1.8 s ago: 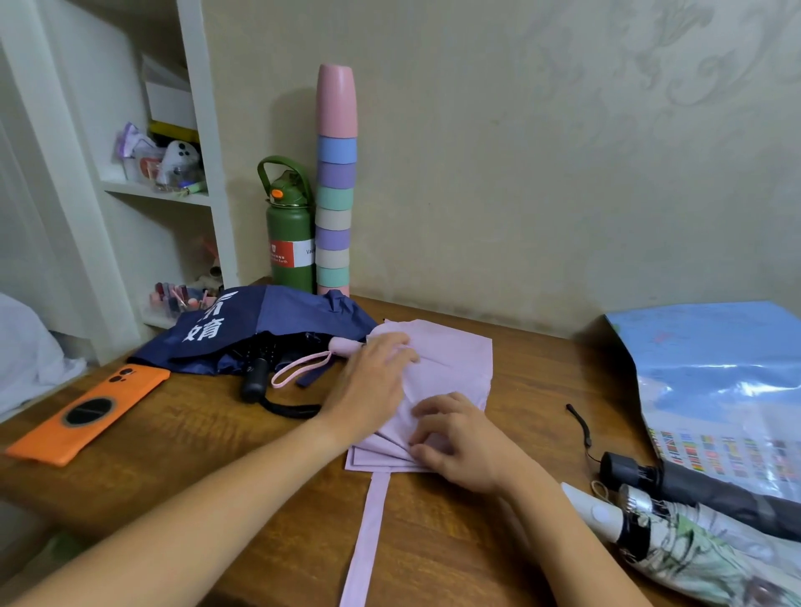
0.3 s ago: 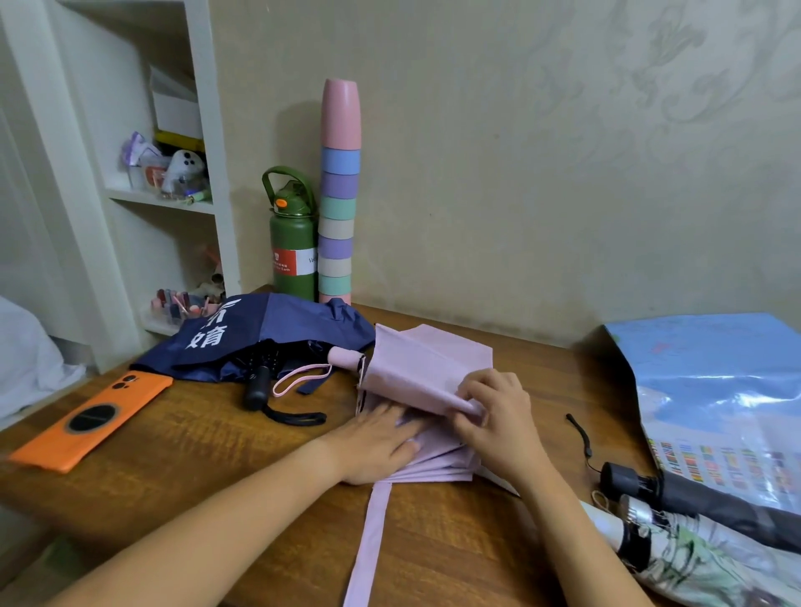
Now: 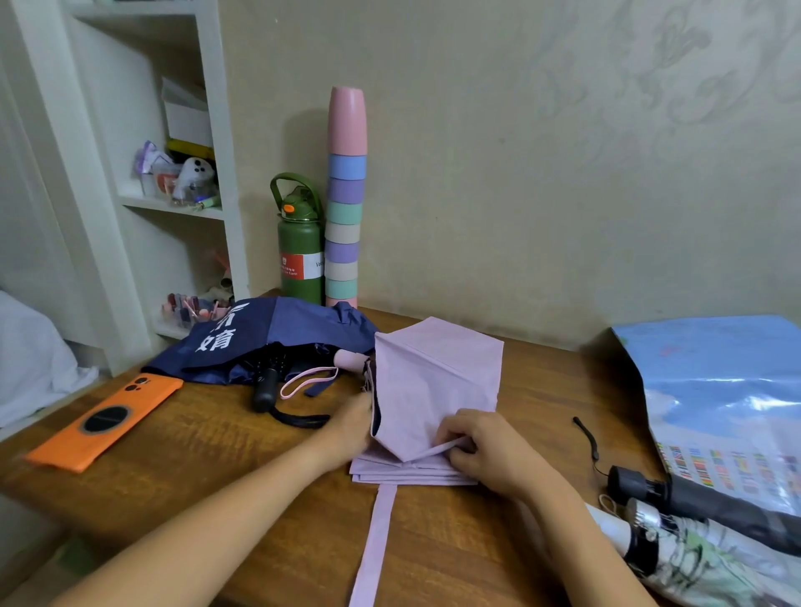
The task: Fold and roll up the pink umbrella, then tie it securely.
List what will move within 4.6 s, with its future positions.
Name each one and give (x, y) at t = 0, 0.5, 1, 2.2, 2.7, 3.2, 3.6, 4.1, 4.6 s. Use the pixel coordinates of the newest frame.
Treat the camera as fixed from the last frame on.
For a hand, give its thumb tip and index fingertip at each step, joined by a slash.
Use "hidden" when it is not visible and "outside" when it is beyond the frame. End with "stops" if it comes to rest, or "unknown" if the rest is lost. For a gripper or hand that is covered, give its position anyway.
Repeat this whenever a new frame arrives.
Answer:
left hand: (393, 403)/(408, 400) (397, 397)/(399, 364) (437, 449)/(449, 402) (420, 409)/(431, 395) (362, 365)/(370, 347) (403, 399)/(383, 345) (399, 410)/(389, 358) (397, 411)/(392, 359) (374, 366)/(362, 345)
right hand: (459, 450)/(441, 452) (445, 455)/(436, 466) (487, 383)/(492, 358) (461, 394)/(475, 368) (475, 401)/(478, 399) (469, 369)/(488, 355) (484, 368)/(489, 367) (466, 343)/(470, 352) (445, 438)/(414, 429)

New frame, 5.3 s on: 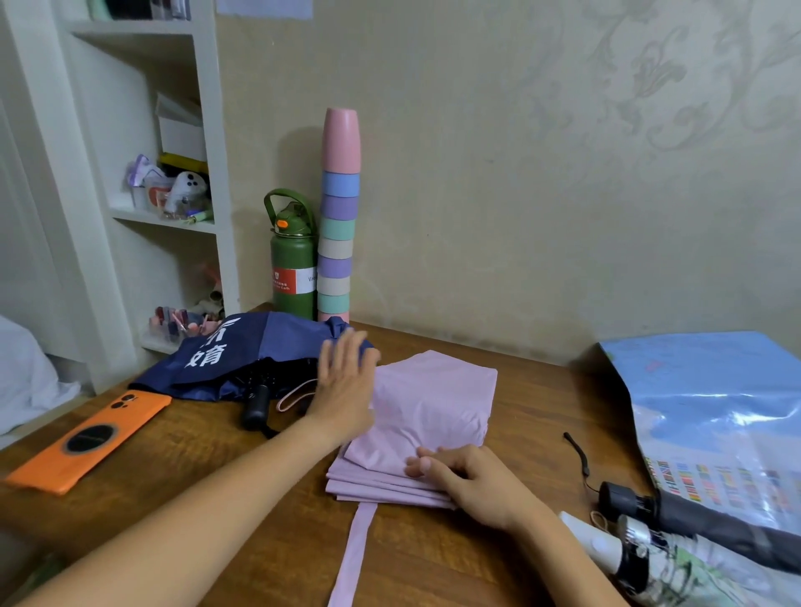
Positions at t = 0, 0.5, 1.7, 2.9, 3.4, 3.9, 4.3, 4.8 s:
pink folding umbrella: (417, 426) (422, 429) (418, 425) (419, 431) (418, 433) (415, 430) (415, 431) (404, 436)
left hand: (373, 401)/(378, 356) (426, 457)/(438, 408) (426, 454)/(431, 418) (424, 438)/(440, 398) (428, 461)/(432, 402) (427, 461)/(430, 402) (421, 449)/(418, 393) (365, 357)/(376, 372)
right hand: (422, 456)/(410, 471) (462, 404)/(460, 389) (459, 417)/(450, 410) (446, 487)/(408, 485) (488, 395)/(492, 401) (454, 384)/(457, 378) (477, 388)/(467, 390) (455, 425)/(451, 424)

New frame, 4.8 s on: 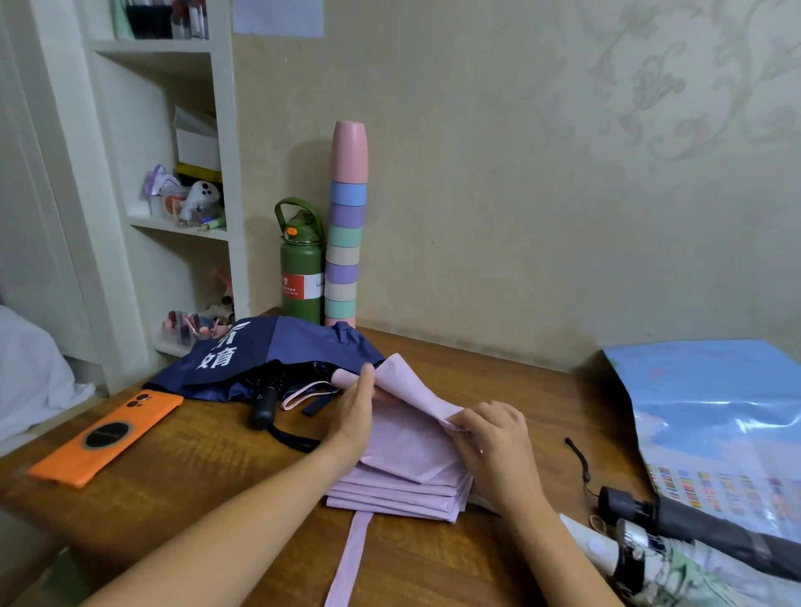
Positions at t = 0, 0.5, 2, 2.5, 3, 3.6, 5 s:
pink folding umbrella: (407, 438) (403, 447) (399, 455) (403, 455) (404, 457) (407, 450) (418, 467)
left hand: (370, 361)/(381, 376) (369, 369)/(358, 385) (376, 395)/(381, 375) (432, 439)/(453, 405) (427, 457)/(438, 405) (429, 452)/(437, 403) (378, 442)/(396, 428)
right hand: (457, 428)/(453, 427) (462, 451)/(464, 450) (426, 458)/(446, 481) (427, 464)/(437, 489) (452, 432)/(453, 408) (433, 409)/(451, 425) (446, 458)/(463, 447)

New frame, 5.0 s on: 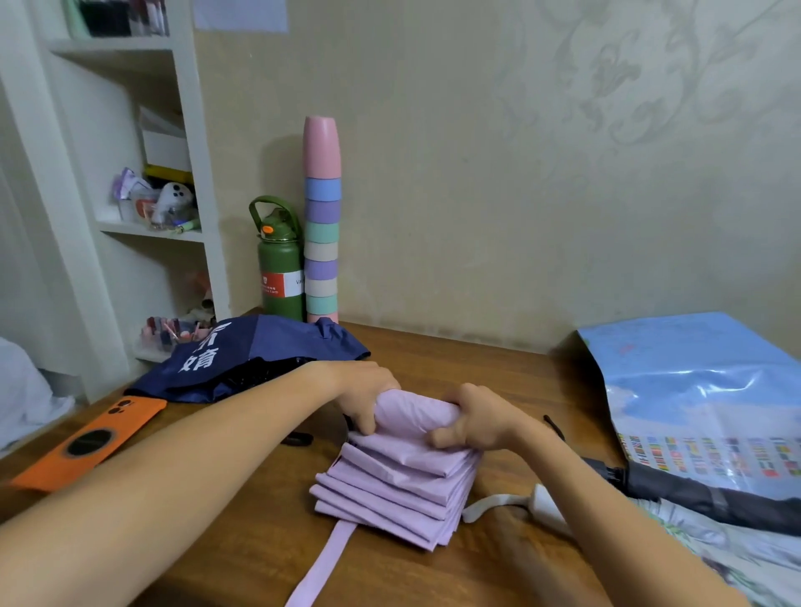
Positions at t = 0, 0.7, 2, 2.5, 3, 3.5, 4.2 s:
pink folding umbrella: (403, 451) (402, 429) (399, 444) (405, 434) (396, 436) (412, 435) (410, 438)
left hand: (363, 430)/(380, 415) (375, 427)/(387, 400) (411, 436)/(384, 417) (386, 441)/(387, 397) (379, 455)/(383, 436) (388, 441)/(379, 419) (392, 472)/(404, 419)
right hand: (428, 439)/(445, 429) (424, 438)/(433, 380) (414, 456)/(425, 397) (431, 444)/(447, 427) (428, 446)/(437, 407) (435, 457)/(453, 437) (422, 461)/(441, 457)

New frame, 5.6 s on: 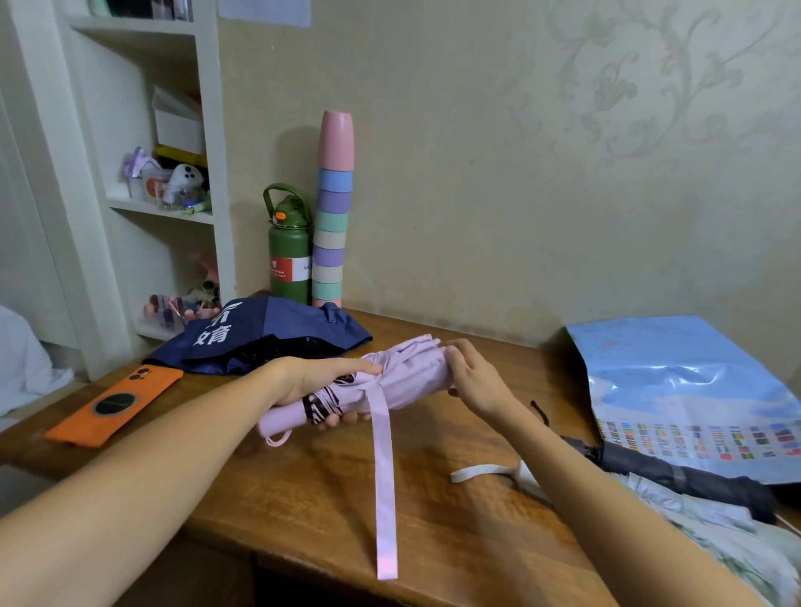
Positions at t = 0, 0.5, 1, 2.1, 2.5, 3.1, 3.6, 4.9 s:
pink folding umbrella: (378, 383) (370, 391) (384, 391) (425, 392) (416, 384) (405, 401) (412, 406) (377, 405)
left hand: (385, 379)/(365, 416) (383, 377)/(364, 427) (377, 314)/(369, 363) (416, 401)/(408, 365) (406, 387)/(401, 367) (398, 407)/(390, 384) (404, 418)/(392, 392) (396, 422)/(394, 448)
right hand: (449, 347)/(439, 349) (390, 407)/(386, 381) (408, 403)/(400, 378) (432, 392)/(437, 373) (422, 381)/(434, 357) (420, 390)/(426, 367) (421, 405)/(440, 389) (430, 375)/(414, 366)

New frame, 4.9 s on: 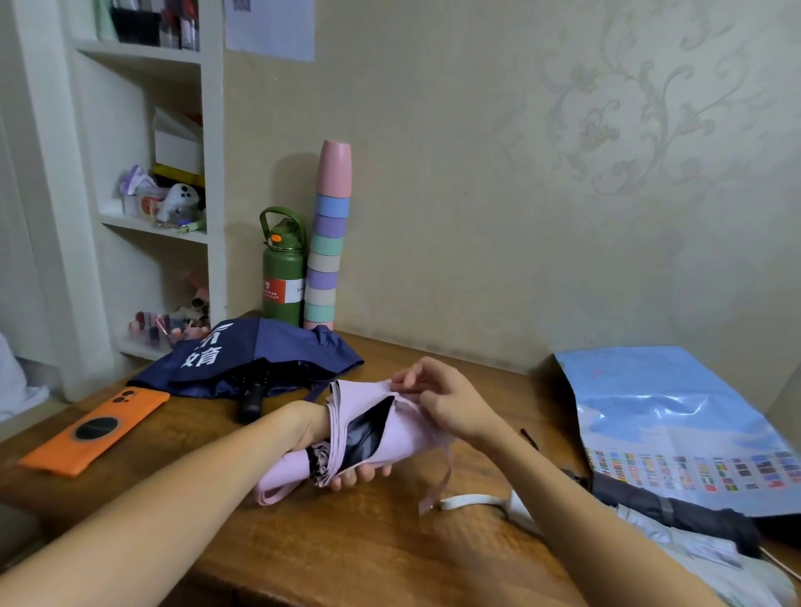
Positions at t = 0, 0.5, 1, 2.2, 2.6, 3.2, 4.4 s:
pink folding umbrella: (369, 433) (357, 436) (373, 406) (384, 403) (394, 410) (390, 416) (384, 434)
left hand: (388, 451)/(385, 478) (375, 445)/(368, 474) (352, 352)/(355, 349) (352, 408)/(388, 369) (374, 401)/(400, 385) (364, 407)/(381, 404) (376, 457)/(383, 427)
right hand: (422, 403)/(408, 394) (401, 437)/(402, 411) (409, 427)/(415, 410) (394, 432)/(400, 382) (409, 450)/(414, 425) (411, 449)/(427, 440) (404, 469)/(424, 451)

